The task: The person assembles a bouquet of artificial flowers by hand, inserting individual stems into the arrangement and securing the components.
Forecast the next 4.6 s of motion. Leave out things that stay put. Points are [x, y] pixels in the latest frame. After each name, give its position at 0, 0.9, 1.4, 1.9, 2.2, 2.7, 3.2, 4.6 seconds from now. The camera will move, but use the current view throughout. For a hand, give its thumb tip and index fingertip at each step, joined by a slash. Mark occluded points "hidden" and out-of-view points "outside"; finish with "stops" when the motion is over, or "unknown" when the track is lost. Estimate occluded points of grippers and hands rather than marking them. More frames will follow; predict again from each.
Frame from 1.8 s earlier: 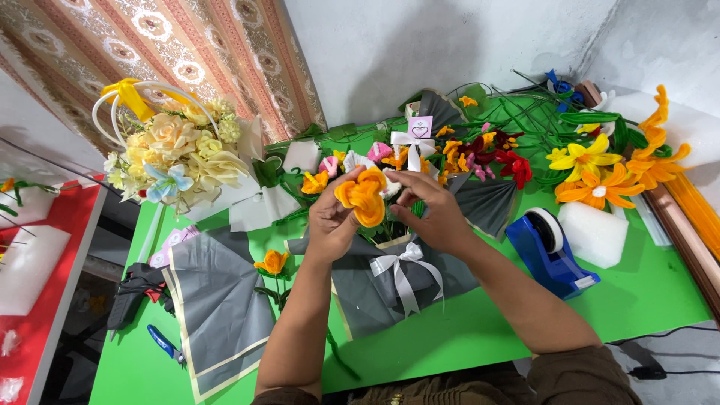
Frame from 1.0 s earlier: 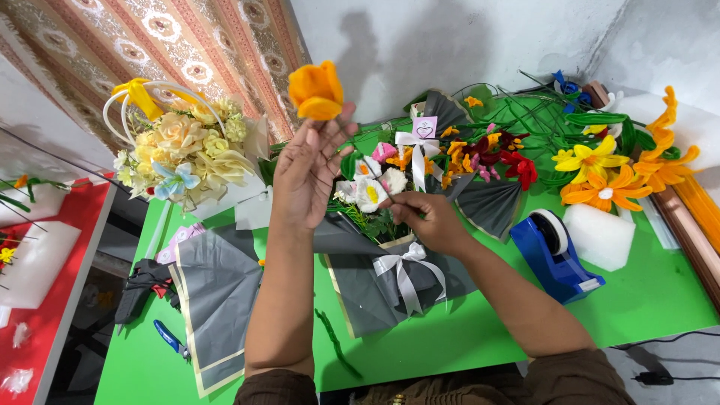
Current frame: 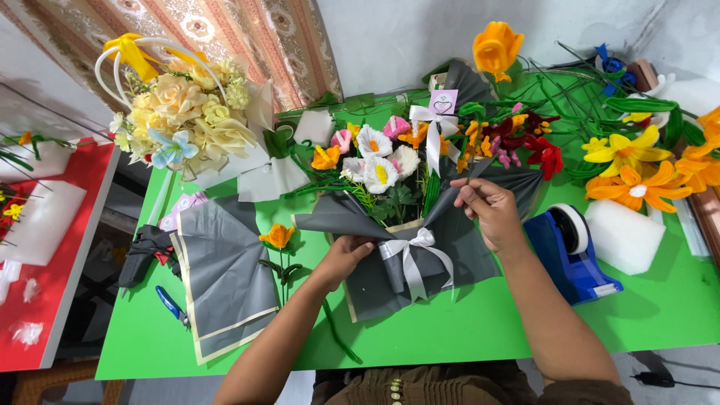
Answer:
grey-wrapped bouquet with white ribbon: [388, 205] [385, 198] [368, 156] [362, 97] [368, 99] [377, 102] [389, 113] [385, 114]
orange pipe-cleaner tulip: [496, 51] [447, 74] [536, 45] [557, 45] [609, 54] [565, 45] [538, 20] outside
left hand: [373, 244]/[373, 231] [403, 241]/[398, 245] [388, 230]/[381, 209] [370, 177]/[361, 178] [376, 180]/[369, 175] [377, 190]/[379, 186] [385, 187]/[381, 192] [379, 193]/[377, 199]
right hand: [463, 186]/[455, 182] [435, 207]/[430, 204] [480, 205]/[468, 206] [491, 201]/[482, 197] [495, 195]/[488, 189] [441, 154]/[436, 154] [435, 137]/[430, 142] [518, 115]/[513, 110]

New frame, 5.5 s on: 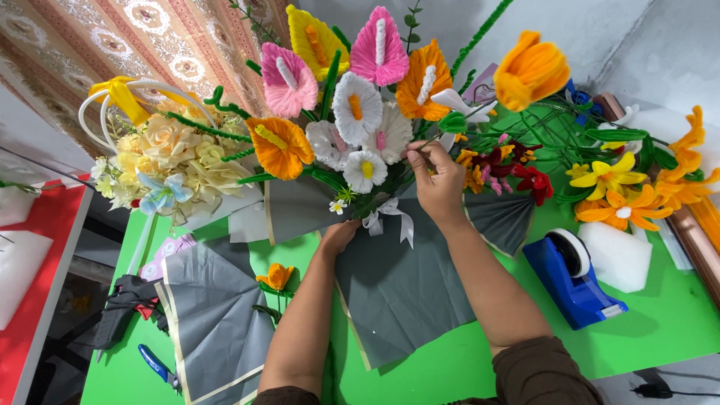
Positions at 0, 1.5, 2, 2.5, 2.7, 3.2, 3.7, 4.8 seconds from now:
orange pipe-cleaner tulip: [530, 73] [527, 104] [518, 94] [510, 93] [510, 94] [519, 104] [496, 77] [469, 120]
left hand: [357, 219]/[358, 223] [355, 222]/[356, 223] [357, 223]/[358, 223] [356, 223]/[358, 222] [356, 223]/[358, 222] [356, 224]/[358, 222] [355, 240]/[360, 227] [360, 219]/[358, 229]
right hand: [413, 149]/[408, 149] [415, 164]/[407, 166] [414, 165]/[408, 171] [405, 163]/[408, 175] [407, 164]/[409, 176] [410, 163]/[405, 171] [406, 164]/[406, 175] [395, 175]/[399, 177]

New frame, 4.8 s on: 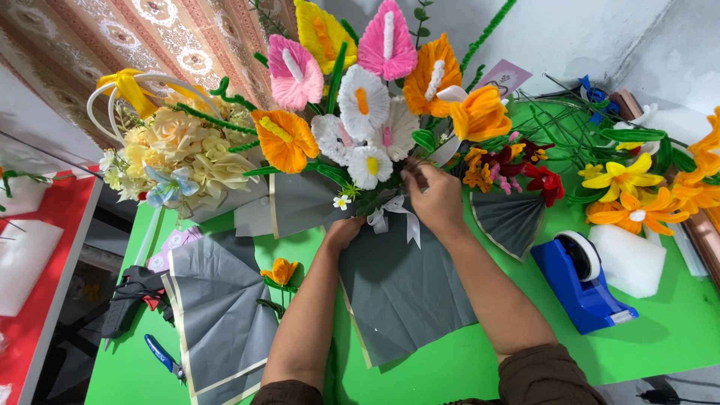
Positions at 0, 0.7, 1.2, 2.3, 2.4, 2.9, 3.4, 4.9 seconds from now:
grey-wrapped bouquet with white ribbon: [364, 142] [367, 146] [366, 143] [369, 146] [368, 147] [364, 140] [366, 146] [349, 134]
orange pipe-cleaner tulip: [479, 115] [469, 117] [434, 133] [451, 140] [449, 139] [448, 139] [453, 156] [415, 135]
left hand: [366, 214]/[364, 224] [366, 227]/[363, 220] [367, 222]/[360, 220] [367, 212]/[361, 221] [368, 212]/[360, 222] [368, 210]/[359, 222] [361, 212]/[362, 218] [347, 203]/[352, 213]
right hand: [402, 170]/[406, 172] [411, 161]/[413, 169] [405, 168]/[403, 177] [426, 170]/[430, 191] [424, 170]/[430, 190] [416, 168]/[419, 183] [443, 201]/[442, 205] [379, 210]/[388, 206]

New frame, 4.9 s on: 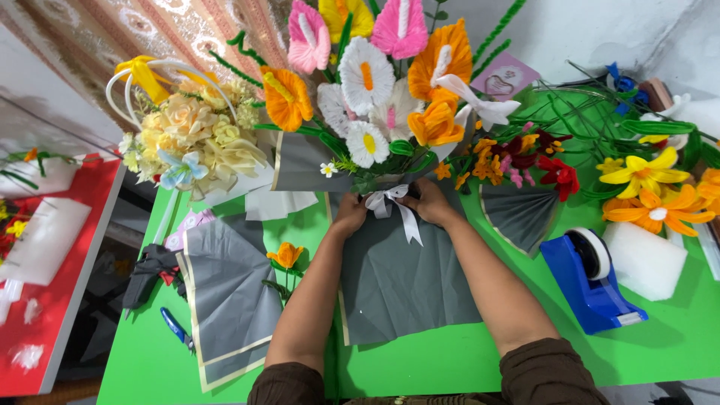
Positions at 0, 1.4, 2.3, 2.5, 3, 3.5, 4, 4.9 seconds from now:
grey-wrapped bouquet with white ribbon: [367, 121] [360, 136] [364, 127] stops
orange pipe-cleaner tulip: [434, 124] [436, 150] [433, 144] stops
orange pipe-cleaner tulip with dark leaves: [286, 255] [281, 260] [258, 154] [279, 153] [179, 188] [266, 129] [304, 142] [304, 147]
left hand: [363, 192]/[368, 201] [281, 317]/[277, 291] [316, 180]/[299, 175] [328, 180]/[315, 177] [269, 174]/[241, 179] [320, 155]/[299, 146] [337, 164]/[330, 143] [340, 157]/[329, 168]
right hand: [394, 199]/[404, 195] [388, 201]/[393, 208] [385, 193]/[402, 208] [389, 195]/[405, 208] [390, 193]/[409, 209] [393, 196]/[404, 208] [391, 196]/[401, 208] [388, 194]/[408, 209]

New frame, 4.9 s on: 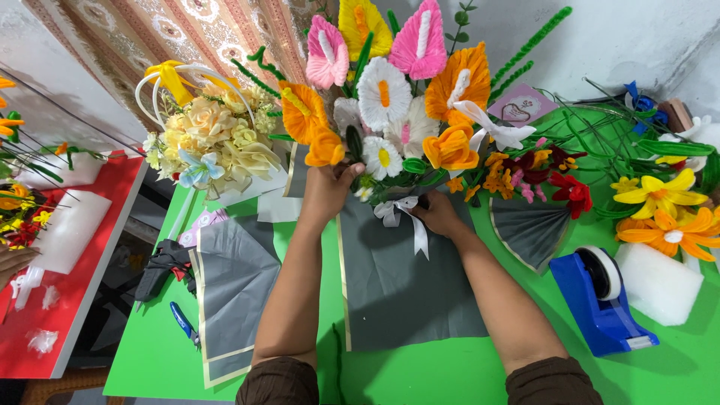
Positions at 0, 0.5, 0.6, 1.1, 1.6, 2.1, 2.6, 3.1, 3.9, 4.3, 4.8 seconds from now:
orange pipe-cleaner tulip: [450, 147] [449, 144] [446, 147] [450, 147] [452, 151] [454, 149] [458, 156] [460, 154] [467, 158] [469, 139] [473, 144]
orange pipe-cleaner tulip with dark leaves: [325, 150] [322, 152] [325, 146] [318, 147] [313, 145] [321, 143] [330, 152] [337, 152] [337, 176] [343, 156] [344, 165]
left hand: [360, 160]/[349, 170] [352, 155]/[348, 170] [353, 158]/[346, 165] [348, 159]/[342, 169] [347, 154]/[339, 174] [350, 159]/[343, 177] [355, 164]/[347, 184] [358, 164]/[350, 182] [363, 186]/[343, 191] [368, 234]/[375, 234] [402, 207]/[390, 204]

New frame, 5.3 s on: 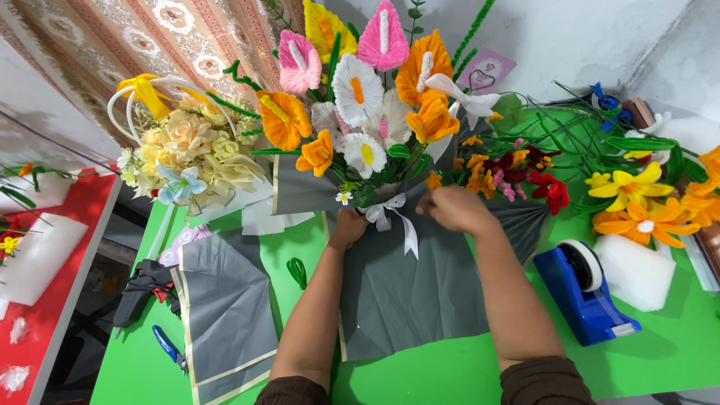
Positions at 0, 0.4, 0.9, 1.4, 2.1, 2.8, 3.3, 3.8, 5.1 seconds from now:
grey-wrapped bouquet with white ribbon: [362, 129] [371, 142] [376, 146] [386, 144] [396, 148] [400, 145] [397, 145] [396, 148] [392, 149]
orange pipe-cleaner tulip: [431, 120] [442, 146] [446, 152] [460, 151] [479, 151] [616, 157] [562, 81] [528, 64] [490, 85]
orange pipe-cleaner tulip with dark leaves: [315, 154] [325, 172] [329, 176] [337, 177] [347, 179] [352, 176] [349, 175] [346, 177] [343, 178]
left hand: [372, 209]/[361, 226] [377, 204]/[375, 216] [379, 204]/[379, 216] [383, 209]/[383, 218] [388, 217]/[387, 210] [383, 213]/[388, 204] [386, 214]/[390, 210] [388, 208]/[387, 208] [387, 205]/[387, 216]
right hand: [420, 209]/[423, 210] [412, 178]/[410, 182] [425, 175]/[419, 182] [434, 169]/[426, 176] [437, 169]/[430, 186] [488, 157]/[482, 165] [467, 128]/[463, 137] [452, 127]/[448, 137] [433, 139]/[435, 149]

